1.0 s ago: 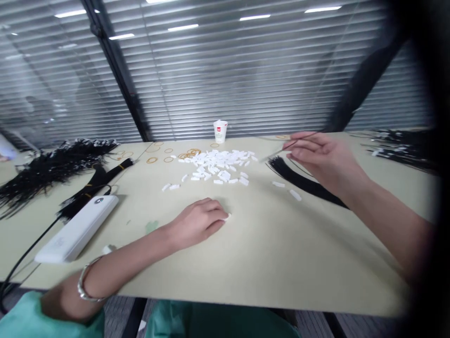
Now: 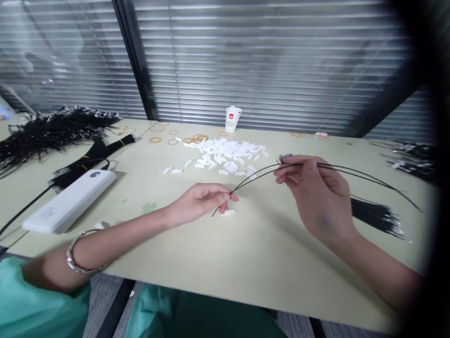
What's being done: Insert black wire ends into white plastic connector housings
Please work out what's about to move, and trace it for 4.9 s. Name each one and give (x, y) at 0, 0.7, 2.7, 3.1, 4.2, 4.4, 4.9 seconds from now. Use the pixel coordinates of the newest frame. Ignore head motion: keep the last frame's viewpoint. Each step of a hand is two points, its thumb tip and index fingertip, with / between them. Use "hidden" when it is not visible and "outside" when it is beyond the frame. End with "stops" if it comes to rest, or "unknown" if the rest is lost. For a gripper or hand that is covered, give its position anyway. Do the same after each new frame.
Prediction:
white plastic connector housing: (230, 212) (230, 212) (230, 212) (230, 212) (263, 238) stops
thin black wire: (316, 166) (301, 199) (302, 179) (303, 179) (325, 206) (315, 206) (319, 216)
thin black wire: (316, 163) (295, 196) (284, 170) (288, 169) (310, 196) (302, 196) (314, 210)
left hand: (229, 195)/(237, 200) (239, 214)/(244, 218) unknown
right hand: (309, 160)/(287, 162) (256, 196)/(252, 202) (247, 204)/(247, 210) (247, 205)/(243, 207) (261, 228)/(259, 236) stops

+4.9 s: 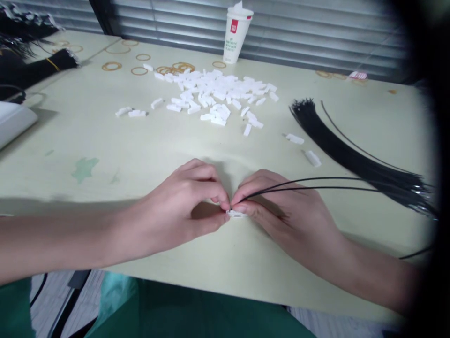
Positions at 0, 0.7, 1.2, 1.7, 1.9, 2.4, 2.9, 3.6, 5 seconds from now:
thin black wire: (345, 188) (346, 213) (311, 269) (290, 267) (289, 265) (287, 265) (278, 265) (285, 265) (282, 264)
thin black wire: (337, 177) (346, 207) (343, 245) (331, 176) (328, 178) (317, 173) (333, 166) (297, 144) (296, 151)
left hand: (224, 213)/(227, 213) (228, 213)/(226, 213) (224, 212)/(227, 214) (224, 211)/(228, 215) (223, 211)/(229, 215) (224, 212)/(227, 216) (224, 212)/(223, 220) (226, 213)/(221, 223) (226, 213)/(220, 223)
right hand: (237, 201)/(233, 209) (237, 210)/(236, 214) (240, 216)/(232, 224) (240, 202)/(231, 202) (242, 207)/(237, 205) (241, 206)/(236, 209) (241, 215)/(234, 217) (238, 211)/(241, 219) (240, 208)/(238, 215)

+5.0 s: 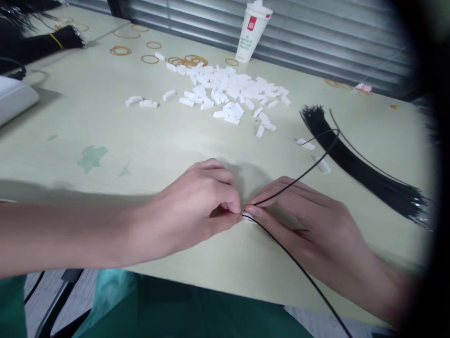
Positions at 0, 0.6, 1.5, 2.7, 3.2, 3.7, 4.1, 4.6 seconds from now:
white plastic connector housing: (249, 217) (248, 217) (246, 218) (249, 206) (244, 201) stops
thin black wire: (302, 269) (303, 269) (264, 279) (221, 259) (251, 260) (251, 263) (244, 265) (245, 263)
thin black wire: (323, 156) (337, 163) (338, 169) (282, 146) (300, 158) (263, 138) (263, 140) (263, 143)
thin black wire: hidden hidden hidden hidden hidden hidden (398, 68) (322, 108)
thin black wire: hidden hidden hidden hidden hidden hidden (409, 63) (337, 108)
left hand: (240, 213)/(234, 223) (239, 213)/(233, 224) (238, 211)/(234, 221) (232, 203)/(248, 195) (232, 204)/(239, 206) (230, 200)/(235, 204) (228, 200)/(231, 202) (232, 200)/(240, 202)
right hand: (257, 209)/(254, 216) (255, 213)/(258, 221) (252, 217)/(250, 222) (260, 191)/(250, 202) unknown

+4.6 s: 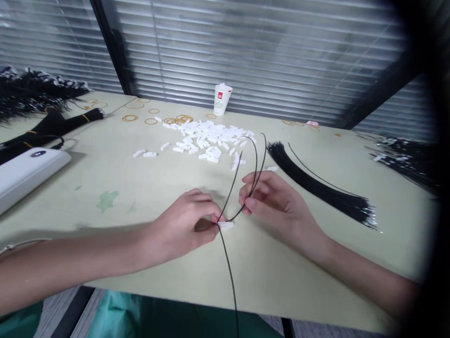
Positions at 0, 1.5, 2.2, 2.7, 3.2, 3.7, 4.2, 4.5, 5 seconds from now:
white plastic connector housing: (226, 224) (232, 241) stops
thin black wire: (232, 279) (225, 290) (227, 291) (226, 287) (228, 290) (230, 291) (239, 290) stops
thin black wire: (234, 178) (250, 181) (250, 184) (249, 182) (242, 180) (242, 181) (226, 184) (222, 180) (224, 181)
thin black wire: (257, 160) (252, 180) (248, 176) (211, 160) (235, 181) (254, 177) (257, 177) (253, 174) (243, 179)
thin black wire: (264, 160) (258, 175) (252, 171) (256, 226) (247, 182) (277, 192) (290, 225) (271, 275) (245, 286)
left hand: (217, 224)/(224, 225) (217, 239)/(223, 234) stops
right hand: (248, 201)/(245, 183) (236, 234)/(228, 235) (237, 230)/(230, 237) (236, 232)/(231, 236) (232, 236)/(232, 234) (233, 240)/(230, 235) (232, 238)/(229, 240) stops

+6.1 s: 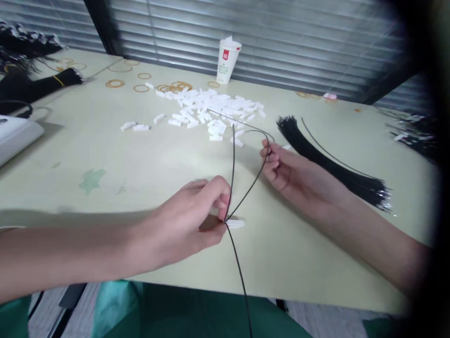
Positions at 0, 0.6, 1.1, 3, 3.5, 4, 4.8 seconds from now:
white plastic connector housing: (235, 223) (235, 223) (234, 223) (232, 215) (233, 218) (233, 218) (230, 211)
thin black wire: (243, 280) (234, 275) (240, 275) (248, 268) (239, 269) (248, 269) (269, 269)
thin black wire: (233, 160) (233, 160) (234, 159) (223, 151) (230, 152) stops
thin black wire: (263, 166) (256, 162) (251, 162) (230, 151) (236, 152) stops
thin black wire: (264, 133) (313, 181) (319, 211) (218, 261) (204, 259) (213, 262) (227, 262)
thin black wire: hidden hidden hidden hidden hidden (337, 152) (329, 139)
left hand: (219, 223)/(225, 211) (219, 223)/(227, 209) (220, 224)/(226, 210) (217, 213)/(219, 210) (218, 215)/(221, 214) (220, 216)/(221, 216) (217, 213)/(223, 215)
right hand: (274, 148)/(267, 145) (246, 218)/(243, 208) (239, 219)/(239, 218) (324, 149)/(313, 146) (327, 156)/(330, 165) (334, 145)/(338, 148) (330, 134)/(327, 130)

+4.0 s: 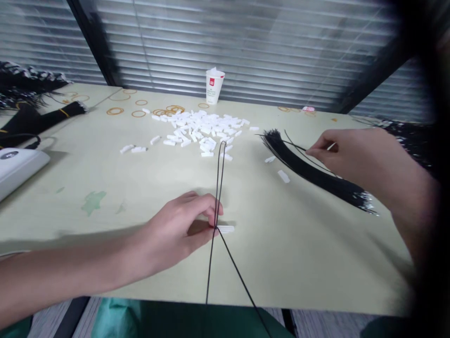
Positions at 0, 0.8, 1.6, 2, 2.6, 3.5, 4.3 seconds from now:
thin black wire: (241, 279) (261, 277) (266, 273) (262, 276) (265, 274) (258, 279) (245, 285)
thin black wire: (218, 169) (219, 168) (223, 170) (231, 171) (223, 169) stops
thin black wire: (224, 169) (223, 168) (227, 170) (235, 171) (231, 169) (224, 171) (226, 171)
thin black wire: (209, 274) (222, 274) (232, 278) (232, 278) (230, 277) (213, 280) (214, 281)
thin black wire: (316, 161) (294, 156) (292, 162) (291, 171) (257, 171) (262, 181) (259, 172)
left hand: (214, 228)/(214, 228) (211, 226)/(216, 227) (214, 225)/(234, 221) (214, 226)/(234, 227) (213, 226)/(218, 230) (215, 229)/(219, 219) (213, 229)/(223, 214)
right hand: (313, 155)/(317, 158) (294, 152)/(291, 149) (291, 161)/(298, 140) (278, 185)/(293, 138) (233, 222)/(234, 224) (224, 225)/(228, 225) (226, 224)/(229, 227)

